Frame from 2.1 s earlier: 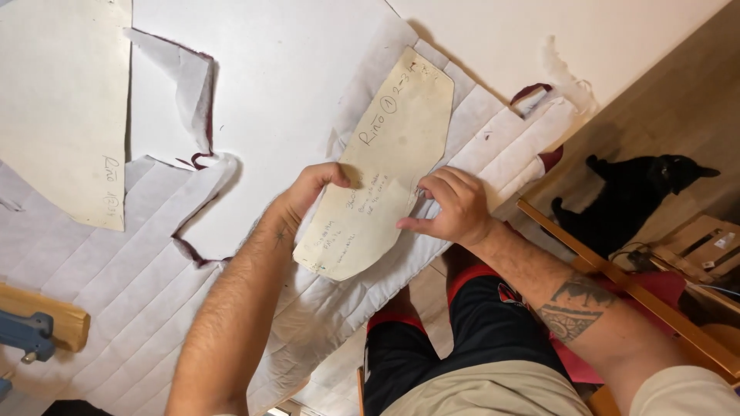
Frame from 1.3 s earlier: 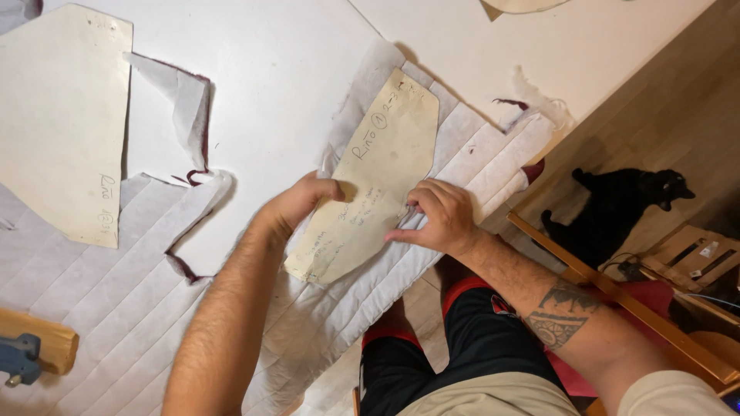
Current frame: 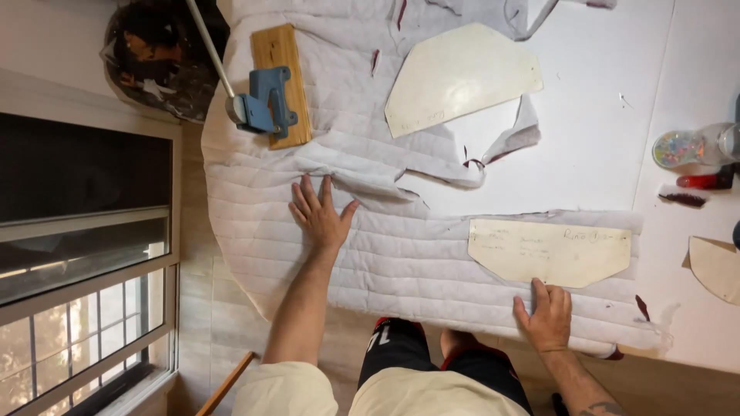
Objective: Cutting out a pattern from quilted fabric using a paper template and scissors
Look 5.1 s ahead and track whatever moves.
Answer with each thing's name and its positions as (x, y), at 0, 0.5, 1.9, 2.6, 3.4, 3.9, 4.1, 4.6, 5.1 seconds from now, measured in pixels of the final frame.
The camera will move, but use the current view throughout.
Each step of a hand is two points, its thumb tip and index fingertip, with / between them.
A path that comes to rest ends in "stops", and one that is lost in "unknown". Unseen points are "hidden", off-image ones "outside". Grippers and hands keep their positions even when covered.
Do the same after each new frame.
white quilted fabric with burgundy backing: (370, 214) (366, 198) (366, 208) (367, 202) (383, 198) (395, 201) (390, 197) (382, 196) (382, 181)
blue hand press on wooden base: (273, 98) (274, 97) (261, 234) (297, 187) (294, 103) (304, 108) (295, 124) (303, 155) (308, 115)
left hand: (358, 202)/(326, 178) (264, 118)/(246, 94) (260, 262)/(251, 221) (314, 200)/(303, 177) (315, 117)/(300, 94) (318, 113)/(305, 96) (281, 95)/(294, 126) (298, 140)/(303, 142) (300, 91)/(305, 107)
right hand: (519, 297)/(535, 279) (516, 295)/(534, 279) (509, 291)/(526, 276) (503, 259)/(520, 246) (488, 283)/(505, 264) (503, 323)/(517, 305) (501, 318)/(516, 296) (498, 314)/(512, 291) (481, 299)/(497, 277)

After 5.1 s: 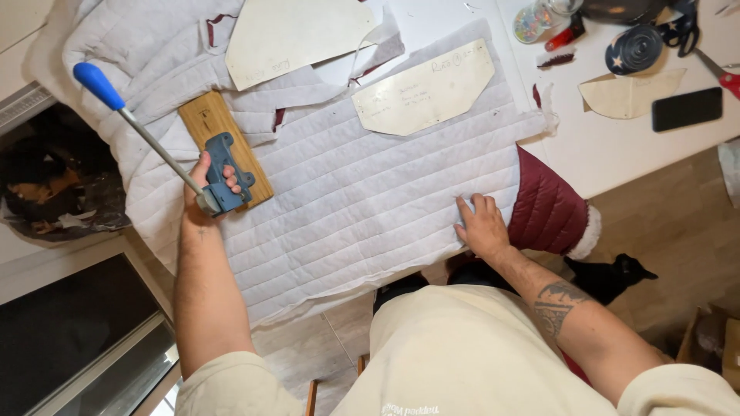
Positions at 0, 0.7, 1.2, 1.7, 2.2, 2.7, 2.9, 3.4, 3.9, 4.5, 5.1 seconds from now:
white quilted fabric with burgundy backing: (324, 179) (321, 177) (317, 174) (327, 165) (331, 173) (373, 178) (400, 166) (444, 134) (492, 134) (424, 153) (424, 153)
blue hand press on wooden base: (224, 164) (226, 173) (250, 170) stops
red-handled scissors: (721, 75) (721, 75) (721, 75) (721, 75) (721, 75) (721, 75) (721, 75) (716, 78) outside (699, 63) (668, 186)
glass jar of colorful pins: (543, 16) (543, 16) (543, 16) (543, 16) (543, 16) (543, 16) (543, 16) (543, 16) (543, 16) (543, 16) outside
left hand: (203, 150)/(217, 160) (174, 184)/(203, 176) (303, 234)/(297, 233) (439, 142)/(411, 113) (522, 220)/(496, 190) (603, 205)/(571, 158) (611, 177)/(578, 133) (675, 144)/(623, 138) (696, 125)/(678, 112) (558, 70)/(521, 51) outside
right hand: (457, 225)/(459, 201) (463, 218)/(467, 197) (486, 189)/(493, 156) (531, 198)/(535, 169) (576, 218)/(586, 192) (609, 183)/(605, 178) (655, 156)/(663, 145) (730, 100)/(733, 66) outside (720, 78)/(699, 63) (680, 189)/(654, 188)

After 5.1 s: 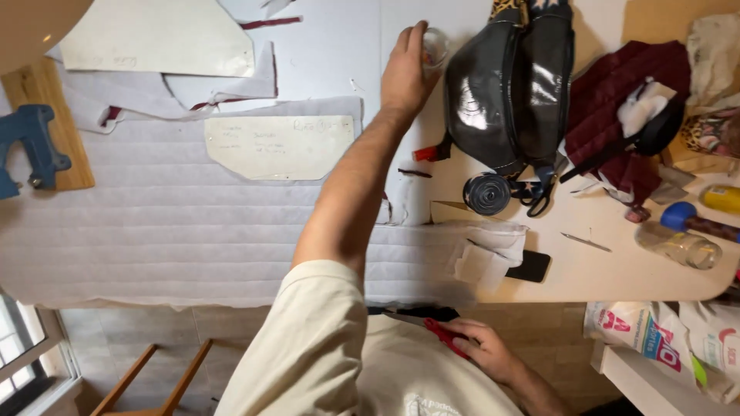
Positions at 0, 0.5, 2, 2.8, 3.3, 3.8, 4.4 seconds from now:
white quilted fabric with burgundy backing: (185, 208) (185, 208) (185, 208) (213, 221) (219, 221) (223, 226) (231, 228)
red-handled scissors: (442, 333) (475, 268) (417, 137) (388, 122) (393, 121) (376, 121) (381, 118)
left hand: (441, 68)/(425, 22) (372, 180)/(359, 167) (353, 177)/(358, 184) (358, 179)/(358, 178) (357, 178)/(358, 179) (352, 178)/(355, 183) (350, 178)/(307, 158)
right hand: (453, 338)/(440, 325) (481, 288)/(472, 264) (429, 157)/(438, 156) (402, 142)/(404, 130) (409, 135)/(410, 124) (394, 140)/(396, 133) (399, 132)/(402, 128)

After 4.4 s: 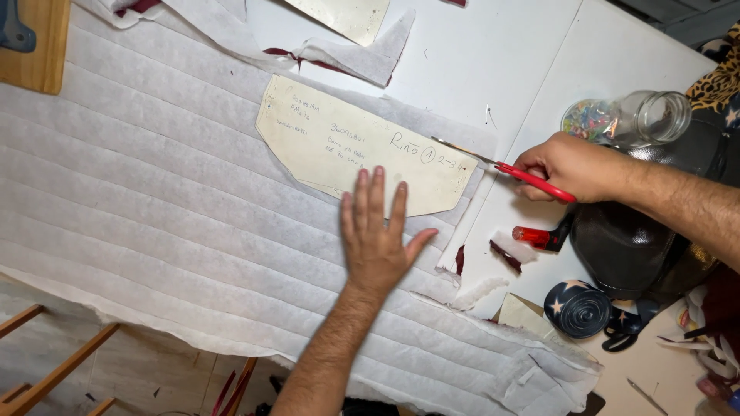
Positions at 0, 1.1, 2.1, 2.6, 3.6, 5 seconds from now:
red-handled scissors: (502, 166) (468, 152) (441, 137) (442, 135) (409, 118) (386, 111)
left hand: (440, 228)/(403, 181) (381, 225)/(339, 165) (380, 219)/(336, 164) (379, 220)/(336, 164) (377, 218)/(330, 164) (370, 211)/(323, 167)
right hand: (520, 193)/(521, 189) (486, 182)/(488, 165) (461, 166)/(466, 154) (458, 161)/(463, 153) (430, 145)/(432, 134) (404, 145)/(411, 133)

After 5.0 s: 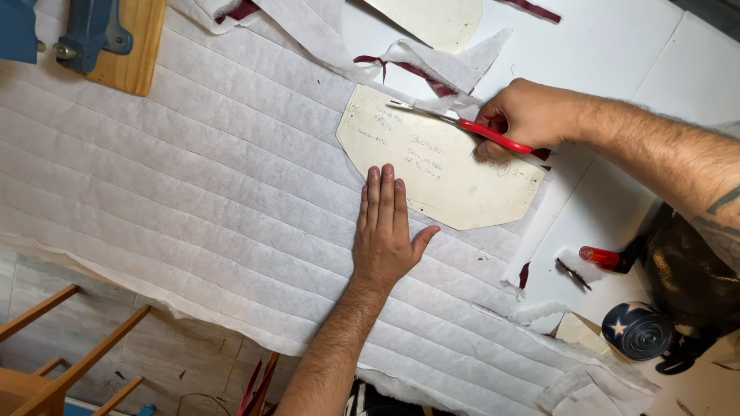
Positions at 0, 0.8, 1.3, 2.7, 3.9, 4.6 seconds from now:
white quilted fabric with burgundy backing: (283, 220) (312, 227) (316, 220) stops
red-handled scissors: (462, 124) (517, 147) (569, 176) (496, 147) (475, 133) (458, 121)
narrow strip of quilted fabric: (474, 106) (472, 116) (497, 124) (487, 110) (471, 106) (462, 94)
left hand: (445, 225)/(401, 179) (424, 133)/(419, 107) (429, 131)/(451, 111) (441, 123)/(460, 93) (443, 117)/(460, 93) (449, 114)/(459, 87)
right hand: (481, 159)/(485, 146) (540, 184)/(527, 173) (584, 216)/(570, 183) (507, 178)/(509, 152) (489, 166)/(499, 151) (472, 159)/(482, 145)

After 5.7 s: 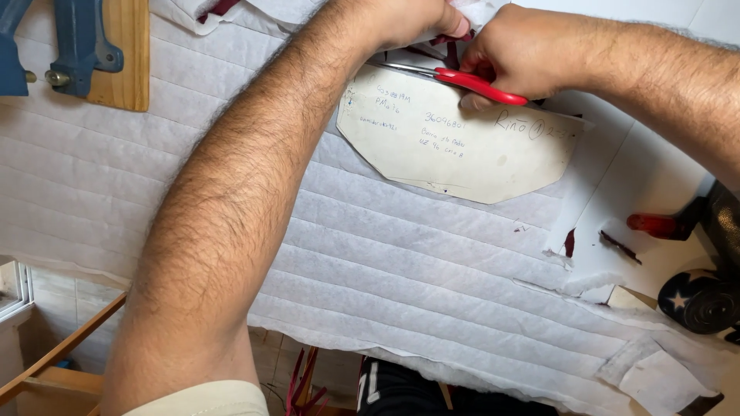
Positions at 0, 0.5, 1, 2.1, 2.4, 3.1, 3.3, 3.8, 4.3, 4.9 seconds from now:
white quilted fabric with burgundy backing: (324, 220) (324, 220) (324, 220) (348, 235) (349, 255) (353, 253) (353, 256) (356, 256) stops
red-handled scissors: (439, 74) (422, 68) (529, 252) (613, 289) (623, 251) (567, 232) (565, 232) (572, 227) (566, 225) (539, 218)
narrow strip of quilted fabric: (468, 23) (440, 11) outside hidden hidden hidden hidden hidden hidden hidden
right hand: (469, 111)/(481, 92) (450, 101)/(463, 89) (540, 291)/(528, 273) (622, 328)/(617, 313) (644, 292)/(656, 283) (589, 266)/(592, 252) (589, 268)/(594, 252) (599, 263)/(600, 251) (588, 258)/(593, 246) (563, 250)/(565, 239)

